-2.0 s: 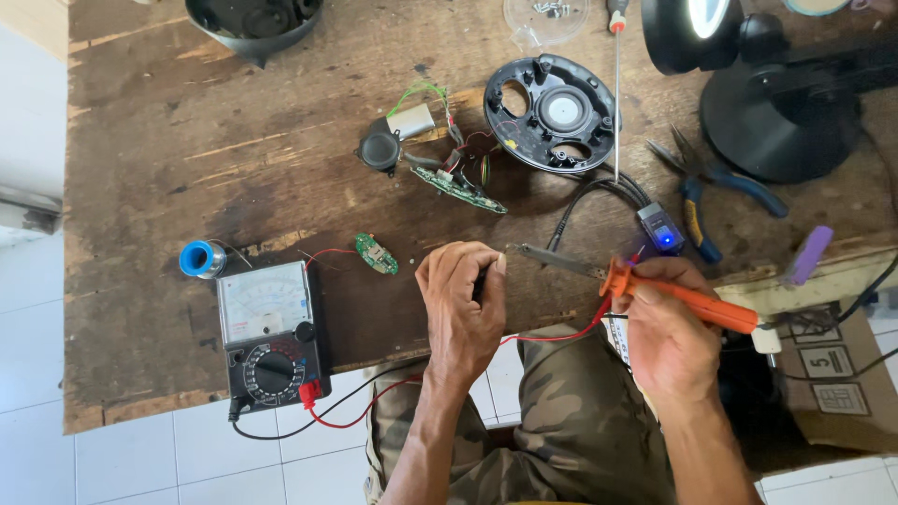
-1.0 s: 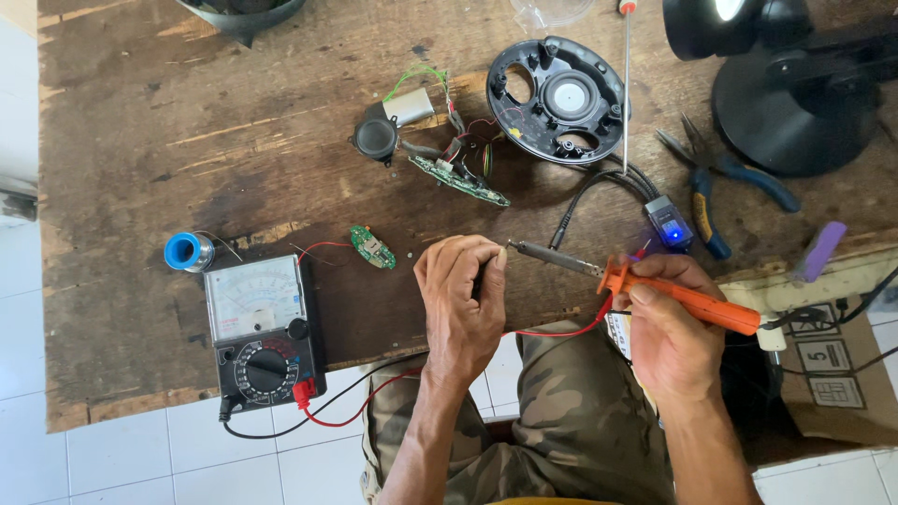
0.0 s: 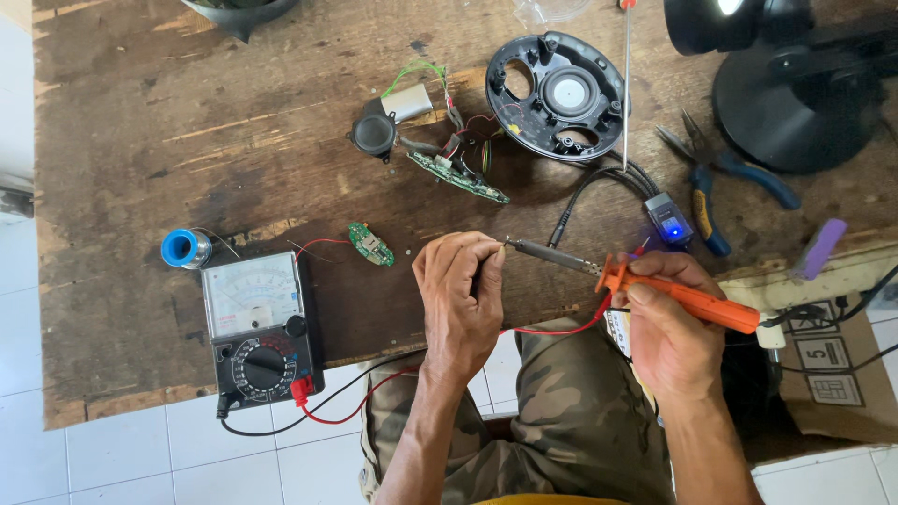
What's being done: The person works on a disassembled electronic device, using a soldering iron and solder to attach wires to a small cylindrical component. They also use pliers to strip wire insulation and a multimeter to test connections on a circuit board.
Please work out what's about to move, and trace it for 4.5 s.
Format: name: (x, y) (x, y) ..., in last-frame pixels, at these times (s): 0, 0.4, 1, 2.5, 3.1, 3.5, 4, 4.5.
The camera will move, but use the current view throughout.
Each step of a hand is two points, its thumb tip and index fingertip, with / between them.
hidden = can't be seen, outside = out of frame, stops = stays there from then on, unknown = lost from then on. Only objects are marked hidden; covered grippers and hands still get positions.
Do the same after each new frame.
orange soldering iron: (645, 286) (645, 287) (645, 288) (643, 291) (643, 292) (656, 283) (674, 276) (688, 252)
left hand: (500, 253)/(501, 252) (501, 252)/(502, 251) (501, 252)/(502, 251) (498, 252)/(500, 256) (499, 251)/(501, 256) (499, 253)/(503, 256) (503, 264)/(476, 224) (246, 280)/(242, 260)
right hand: (635, 292)/(641, 269) (635, 298)/(643, 275) (635, 299)/(640, 276) (639, 300)/(641, 280) (642, 297)/(643, 278) (658, 293)/(656, 273) (683, 289)/(682, 267) (708, 274)/(702, 248)

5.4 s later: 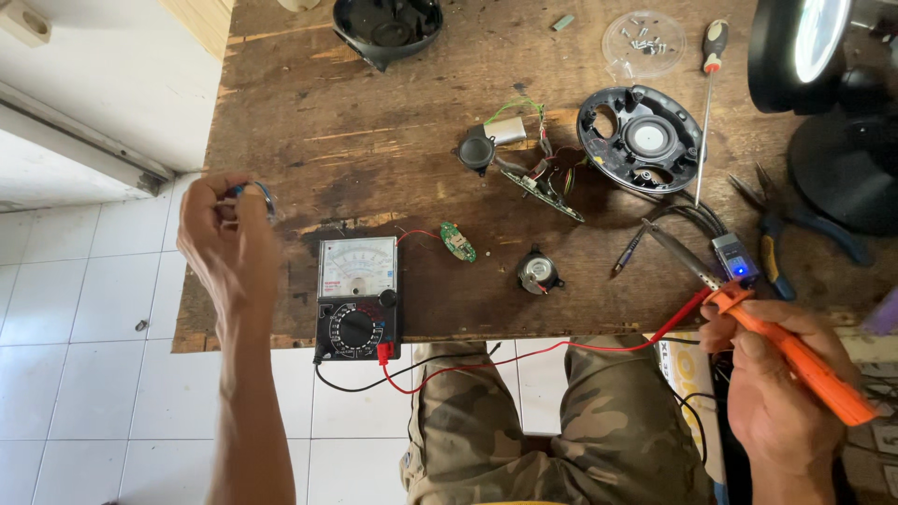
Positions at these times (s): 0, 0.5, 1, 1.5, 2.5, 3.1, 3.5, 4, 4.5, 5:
orange soldering iron: (751, 316) (705, 328) (643, 305) (627, 330) (708, 284) (644, 300) (671, 292) (631, 287) (585, 256) (637, 238)
blue solder spool: (253, 202) (478, 327) (540, 384) (553, 369) (468, 294) stops
piece of solder wire: hidden hidden hidden hidden (584, 300) (514, 314) (473, 304) (457, 319) (507, 306) (580, 286)
left hand: (249, 199)/(256, 190) (468, 327)/(474, 304) (482, 408)/(502, 340) (508, 387)/(522, 332) (490, 313)/(489, 302) (567, 334)/(590, 345) (492, 343)/(526, 349) (507, 349)/(511, 353) (497, 320)/(506, 319) (565, 292)/(569, 289)
right hand: (750, 338)/(750, 310) (654, 372)/(694, 332) (576, 379)/(632, 315) (594, 387)/(622, 341) (679, 319)/(681, 295) (612, 344)/(622, 316) (635, 334)/(644, 308) (582, 347)/(607, 304) (553, 303)/(563, 265) (602, 287)/(618, 253)

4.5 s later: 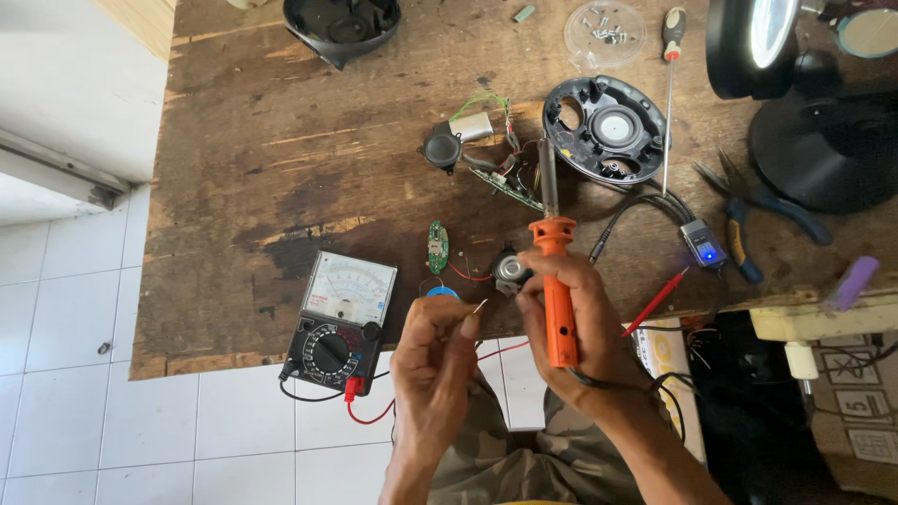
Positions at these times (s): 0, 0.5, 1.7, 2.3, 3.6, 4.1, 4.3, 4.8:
orange soldering iron: (553, 252) (604, 231) (601, 224) (598, 217) (653, 267) (689, 346) (681, 351) (673, 337)
piece of solder wire: (477, 309) (549, 284) (535, 250) hidden (529, 278) (530, 281) stops
left hand: (468, 324)/(477, 323) (535, 291)/(539, 288) (526, 261)/(523, 258) (537, 282)/(527, 281) (524, 282)/(524, 282) (525, 290)/(527, 299) (523, 289)/(524, 302) (520, 288)/(519, 304)
right hand: (524, 302)/(531, 264) (572, 283)/(585, 247) (557, 264)/(590, 226) (545, 256)/(583, 221) (612, 305)/(641, 275) (695, 369)/(695, 331) (689, 361)/(683, 337) (679, 341)/(665, 321)

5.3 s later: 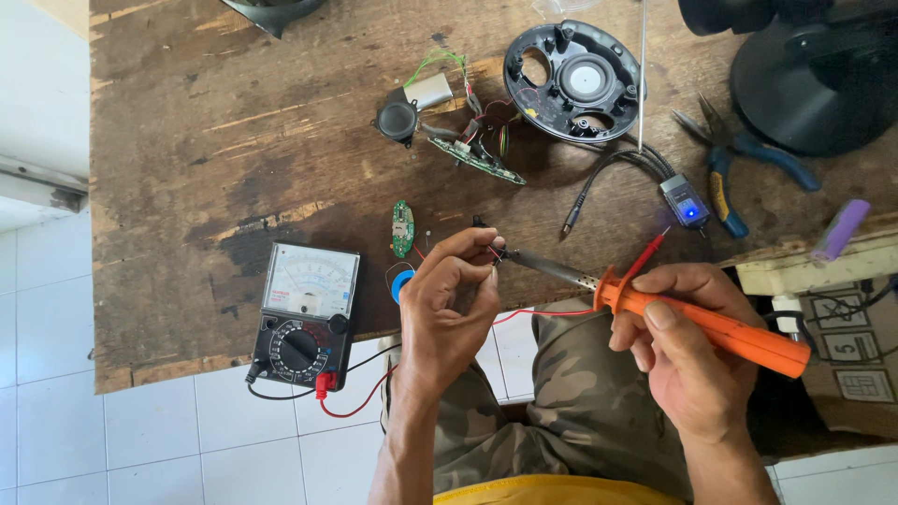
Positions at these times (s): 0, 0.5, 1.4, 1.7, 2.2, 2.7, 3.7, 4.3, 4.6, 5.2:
orange soldering iron: (651, 307) (659, 306) (661, 304) (660, 302) (660, 299) (660, 299) (675, 300) (683, 300) (684, 302) (675, 302)
left hand: (489, 273)/(492, 284) (490, 273)/(495, 285) (490, 276)/(498, 287) (492, 276)/(498, 288) (490, 276)/(496, 290) (489, 275)/(497, 289) (496, 274)/(501, 286) (504, 283)/(504, 294) (502, 278)/(503, 286) (501, 275)/(502, 285)
right hand: (658, 307)/(642, 290) (663, 307)/(650, 288) (667, 303)/(651, 284) (666, 300)/(651, 284) (664, 298)/(649, 282) (663, 295)/(647, 280) (679, 296)/(661, 281) (692, 297)/(673, 283) (697, 298)/(678, 284) (687, 299)/(668, 284)

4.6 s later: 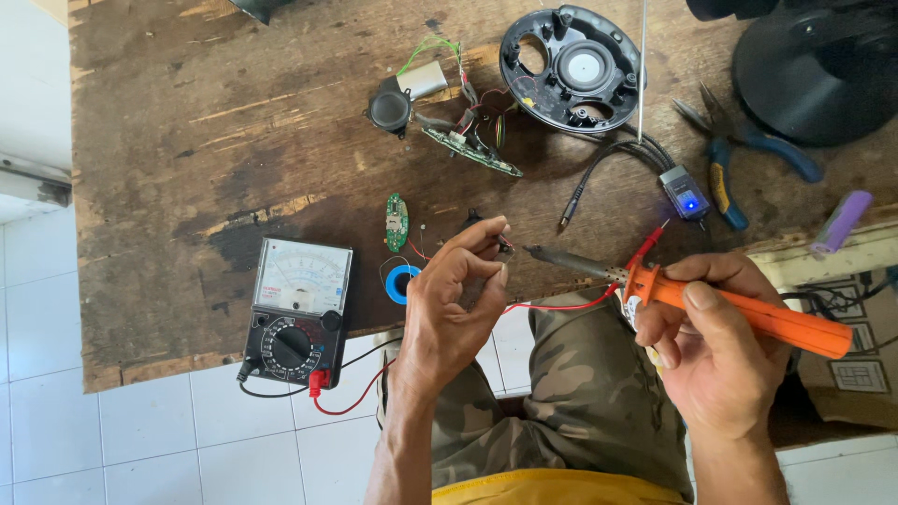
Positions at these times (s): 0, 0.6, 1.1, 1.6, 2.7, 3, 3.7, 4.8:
orange soldering iron: (685, 296) (675, 296) (669, 295) (669, 296) (668, 296) (686, 295) (706, 289) hidden
piece of solder wire: (502, 260) (504, 260) (505, 259) (505, 258) (507, 259) (508, 261) (510, 288) (510, 288)
left hand: (499, 272)/(499, 281) (497, 269)/(498, 280) (497, 267)/(498, 277) (499, 266)/(500, 276) (503, 269)/(503, 277) (502, 269)/(505, 279) (471, 236)/(477, 222) (467, 224)/(468, 210)
right hand: (698, 292)/(678, 278) (688, 294)/(668, 277) (684, 291)/(666, 277) (683, 291)/(665, 278) (683, 291)/(665, 278) (697, 291)/(676, 277) (720, 286)/(697, 271) unknown

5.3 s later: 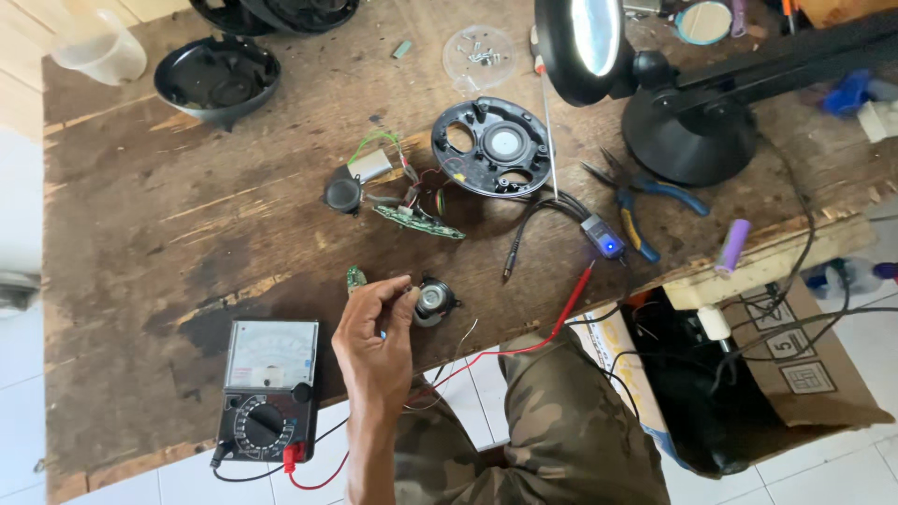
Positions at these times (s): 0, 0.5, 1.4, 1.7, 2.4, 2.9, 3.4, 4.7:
blue-handled pliers: (629, 189) (629, 189) (641, 196) (682, 205) (516, 295) (480, 305) (481, 312) (488, 316)
left hand: (411, 292)/(409, 281) (404, 289)/(405, 286) (414, 297)/(419, 293) (418, 295)/(421, 287) (442, 298)/(448, 293) (451, 302)/(454, 296) (453, 303)/(457, 307) (449, 302)/(455, 310)

